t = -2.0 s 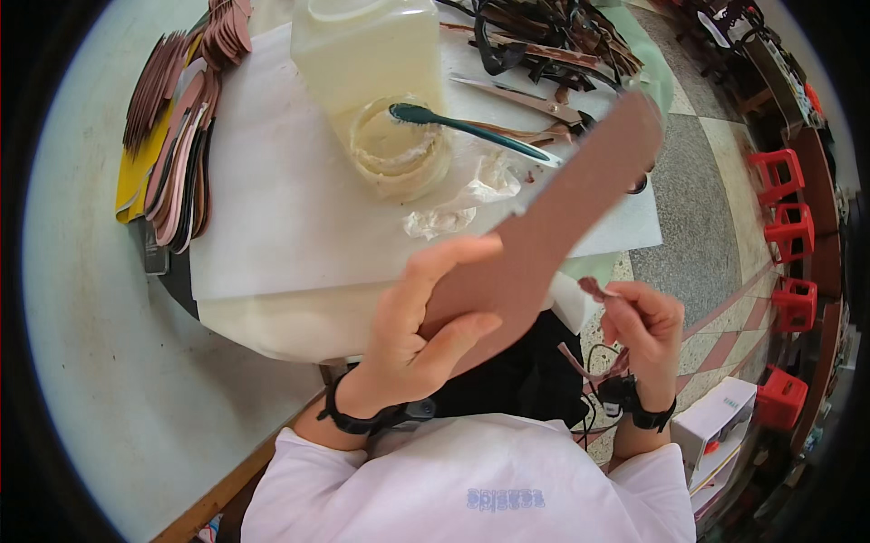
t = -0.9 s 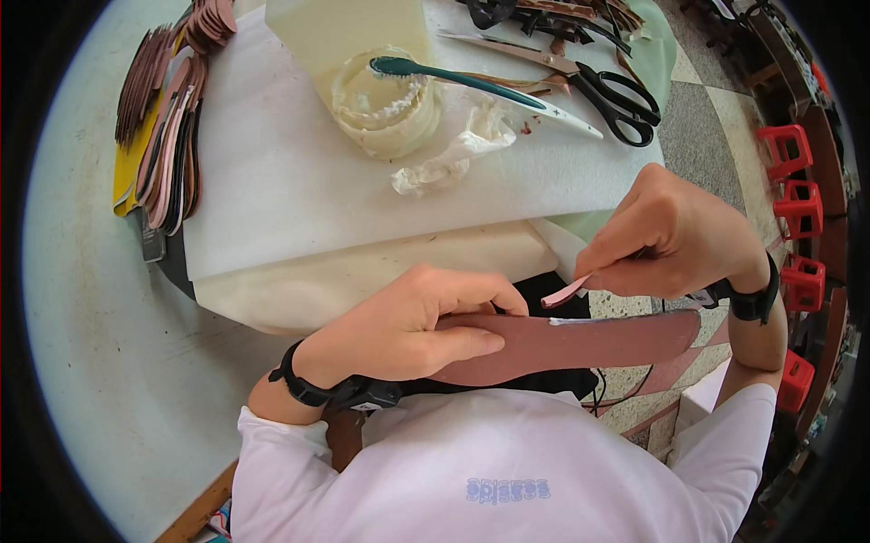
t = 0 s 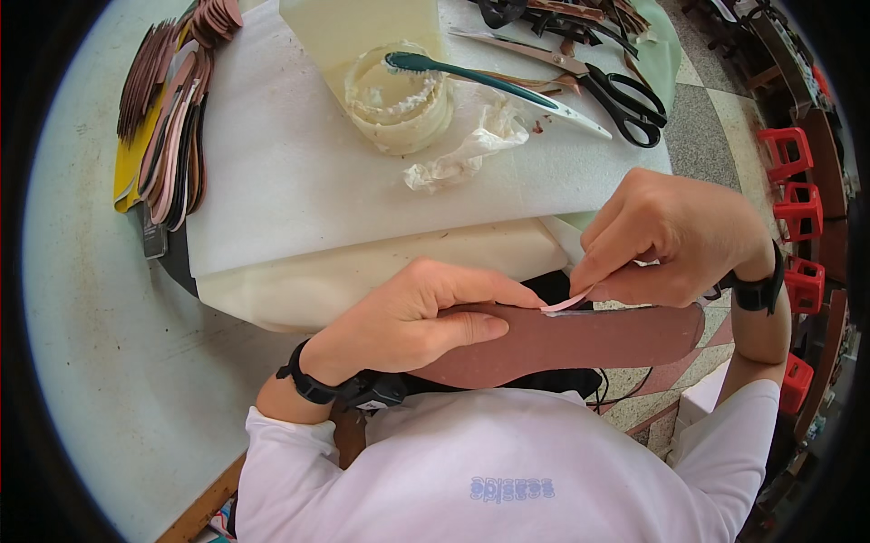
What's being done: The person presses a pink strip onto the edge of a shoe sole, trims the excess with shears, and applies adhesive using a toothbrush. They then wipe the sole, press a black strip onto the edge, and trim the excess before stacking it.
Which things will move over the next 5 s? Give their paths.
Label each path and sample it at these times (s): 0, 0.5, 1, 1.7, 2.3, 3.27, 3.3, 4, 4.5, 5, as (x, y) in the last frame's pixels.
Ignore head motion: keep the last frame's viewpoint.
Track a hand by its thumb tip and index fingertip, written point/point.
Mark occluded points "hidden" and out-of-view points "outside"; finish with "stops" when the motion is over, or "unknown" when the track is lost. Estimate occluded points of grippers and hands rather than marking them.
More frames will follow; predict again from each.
reddish-brown shoe sole: (551, 339) (537, 328) (535, 323) (541, 344) (528, 339) (527, 319) (523, 317) (529, 322) (514, 324) (488, 321)
pink edging strip: (574, 300) (563, 291) (568, 289) (574, 313) (558, 330) (552, 304) (549, 302) (610, 256) (598, 255) (598, 257)
left hand: (495, 334)/(535, 308) (485, 322)/(523, 293) (485, 323)/(519, 292) (501, 340)/(531, 315) (477, 343)/(530, 328) (505, 326)/(529, 302) (513, 325)/(532, 300) (506, 326)/(503, 318) (477, 333)/(473, 330) (458, 320)/(463, 313)
right hand: (613, 286)/(605, 295) (595, 296)/(567, 292) (605, 304)/(597, 295) (607, 323)/(605, 314) (576, 335)/(621, 313) (588, 305)/(608, 298) (587, 303)/(608, 297) (607, 222)/(577, 228) (636, 259)/(591, 235) (647, 248)/(644, 234)

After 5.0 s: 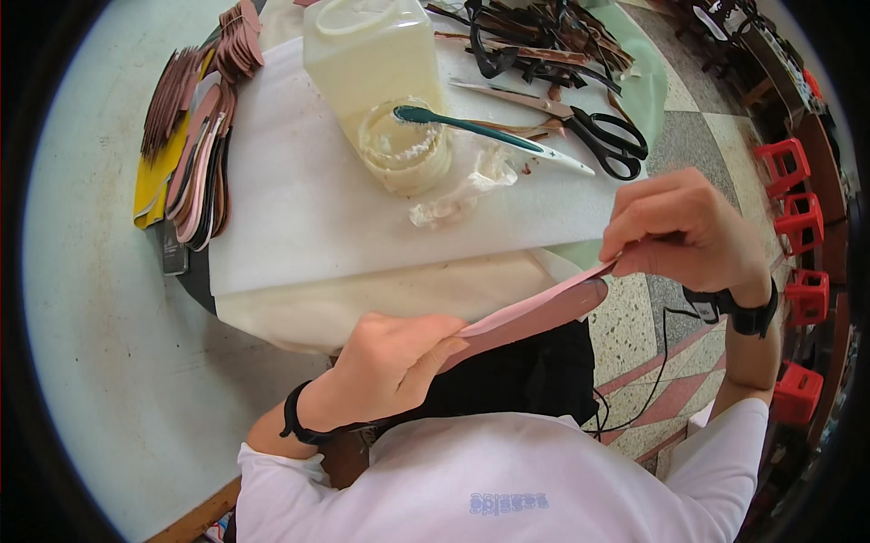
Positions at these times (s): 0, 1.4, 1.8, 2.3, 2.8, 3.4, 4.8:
reddish-brown shoe sole: (483, 339) (472, 333) (465, 324) (447, 322) (436, 306) (433, 290) (431, 277)
pink edging strip: (578, 280) (555, 261) (550, 252) (519, 244) (488, 220) (464, 184) (428, 125)
left hand: (455, 339)/(460, 332) (441, 331)/(443, 325) (436, 325)/(438, 319) (413, 321)/(413, 317) (393, 316)/(397, 312) (394, 308)/(402, 306) (396, 279)/(412, 274)
right hand: (623, 269)/(618, 257) (605, 235)/(602, 227) (607, 230)/(599, 219) (585, 208)/(573, 203) (548, 222)/(544, 210) (536, 250)/(531, 237) (491, 309)/(466, 284)

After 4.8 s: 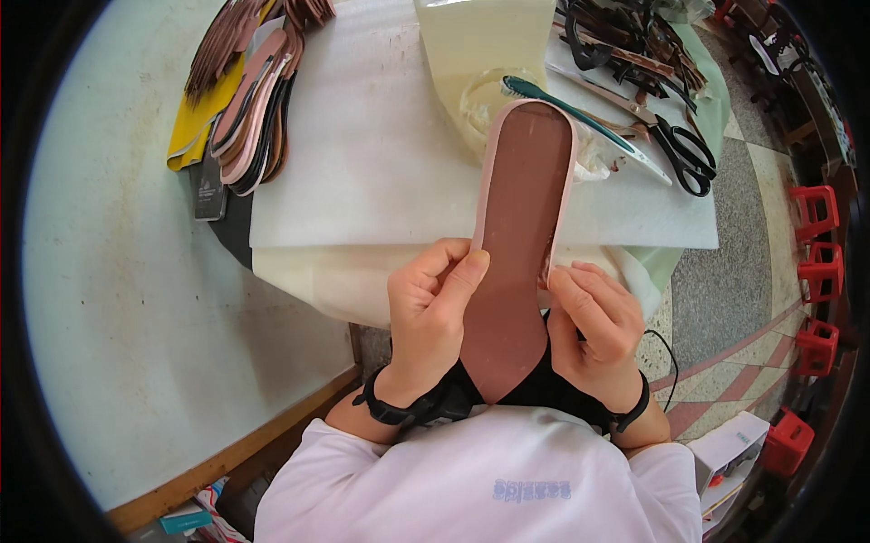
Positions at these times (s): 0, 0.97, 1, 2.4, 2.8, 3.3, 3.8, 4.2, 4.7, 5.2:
reddish-brown shoe sole: (515, 258) (543, 251) (544, 250) (581, 282) (578, 285) (544, 276) (540, 289) stops
pink edging strip: (536, 102) (582, 113) (584, 112) (623, 186) (606, 203) (558, 204) (554, 225) stops
left hand: (479, 255)/(494, 252) (505, 271)/(514, 264) (506, 272)/(514, 265) (540, 304)/(547, 299) (543, 280)/(553, 237) (516, 216)/(527, 212) (537, 230)/(543, 211) (541, 240)/(550, 215) (539, 241)/(555, 225) (533, 235)/(551, 220)
right hand: (564, 301)/(551, 271) (559, 296)/(561, 300) (559, 296)/(561, 299) (606, 272)/(613, 289) (595, 276)/(601, 282) (560, 271)/(576, 278) (553, 263)/(566, 276) stops

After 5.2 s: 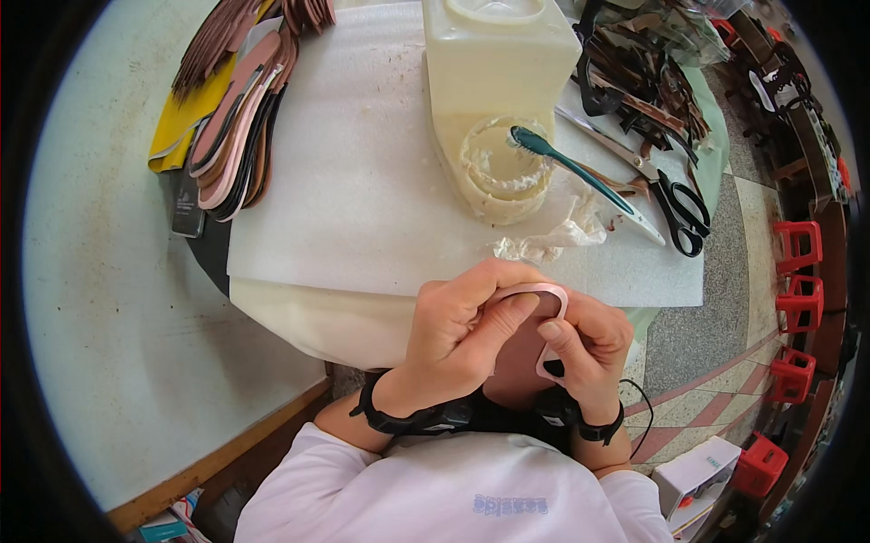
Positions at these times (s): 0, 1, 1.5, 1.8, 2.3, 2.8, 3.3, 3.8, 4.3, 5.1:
left hand: (522, 298)/(542, 285) (518, 297)/(535, 293) (527, 305)/(537, 280) (525, 306)/(537, 283) (525, 306)/(537, 282) (525, 307)/(540, 274) (529, 308)/(533, 282) (531, 308)/(533, 289) (529, 314)/(534, 298) (543, 326)/(559, 299)
right hand: (537, 322)/(556, 337) (536, 320)/(549, 331) (534, 322)/(551, 335) (534, 324)/(551, 336) (533, 324)/(556, 340) (537, 318)/(557, 338) (563, 299)/(558, 333) (565, 299)/(559, 305) (553, 307)/(556, 308) (562, 307)/(562, 308)

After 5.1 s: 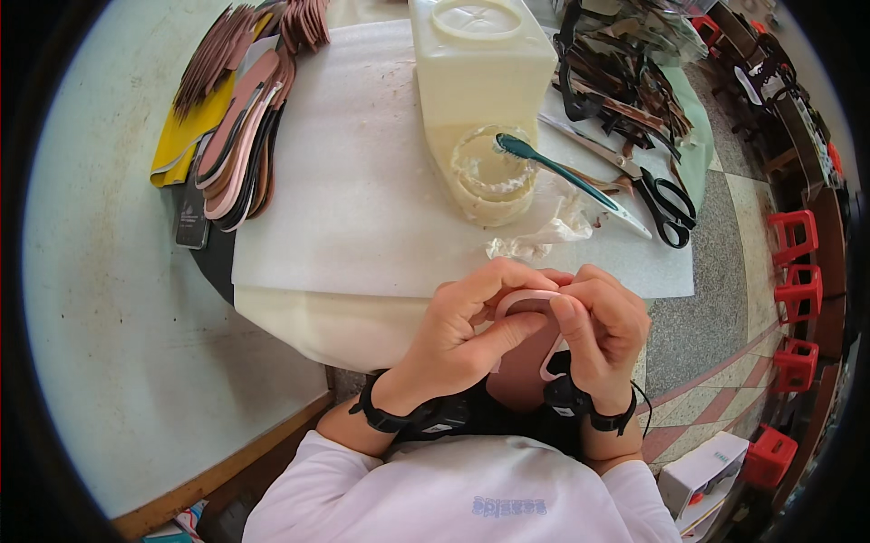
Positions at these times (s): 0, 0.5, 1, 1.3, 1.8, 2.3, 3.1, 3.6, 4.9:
reddish-brown shoe sole: (526, 353) (535, 349) (528, 352) (530, 353) (529, 351) (523, 349) (517, 352) (529, 348) (571, 275)
pink edging strip: (540, 293) (557, 290) (535, 295) (538, 293) (545, 290) (538, 291) (534, 286) (544, 275) (606, 130)
left hand: (537, 319)/(550, 292) (531, 303)/(533, 295) (529, 307)/(530, 304) (530, 302)/(528, 299) (524, 299)/(522, 303) (529, 291)/(528, 295) (513, 289)/(515, 297) (515, 292)/(522, 292) (544, 271)/(545, 282)
right hand: (553, 299)/(553, 301) (570, 290)/(567, 296) (542, 295)/(551, 298) (549, 297)/(552, 295) (561, 294)/(553, 302) (544, 301)/(540, 302) (543, 307)/(542, 311) (565, 295)/(561, 301) (578, 319)/(575, 322)

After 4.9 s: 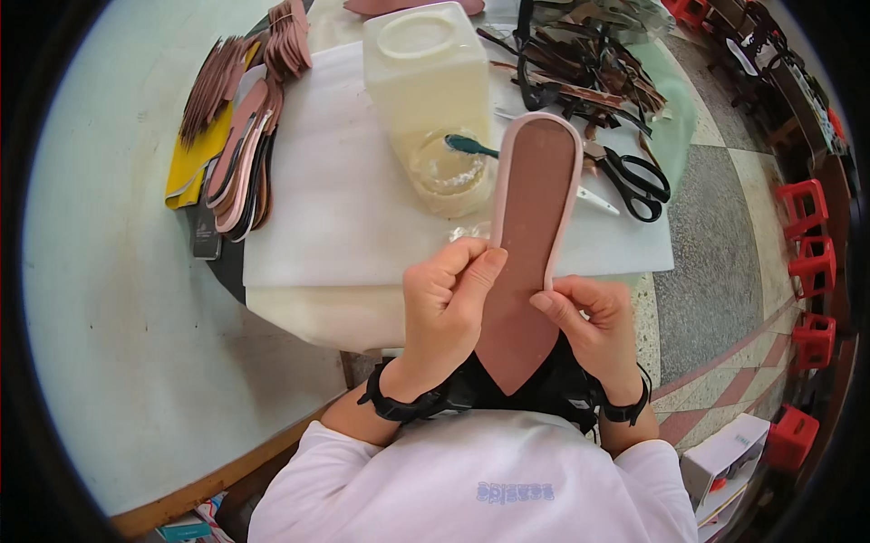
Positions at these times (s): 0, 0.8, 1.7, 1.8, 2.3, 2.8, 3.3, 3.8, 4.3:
reddish-brown shoe sole: (527, 254) (621, 337) (648, 301) (653, 297) (664, 225) (653, 213) (674, 223) (681, 277) (670, 311)
pink edging strip: (545, 115) (524, 226) (648, 251) (649, 245) (637, 192) (629, 187) (643, 190) (667, 236) (667, 265)
black-handled shears: (601, 153) (601, 153) (601, 153) (601, 153) (601, 153) (598, 152) (668, 156) (710, 237) (702, 281)
left hand: (496, 251)/(501, 262) (606, 297)/(612, 298) (621, 272)/(620, 276) (627, 271)/(628, 276) (623, 223)/(628, 233) (614, 218)/(619, 220) (623, 224)/(628, 225) (640, 255)/(644, 255) (641, 278)/(639, 278)
right hand: (541, 295)/(541, 299) (639, 317)/(637, 310) (650, 222)/(647, 212) (649, 213)/(646, 198) (665, 196)/(662, 173) (645, 208)/(636, 176) (717, 258)/(700, 209) (770, 322)/(720, 287) (777, 313)/(715, 315)

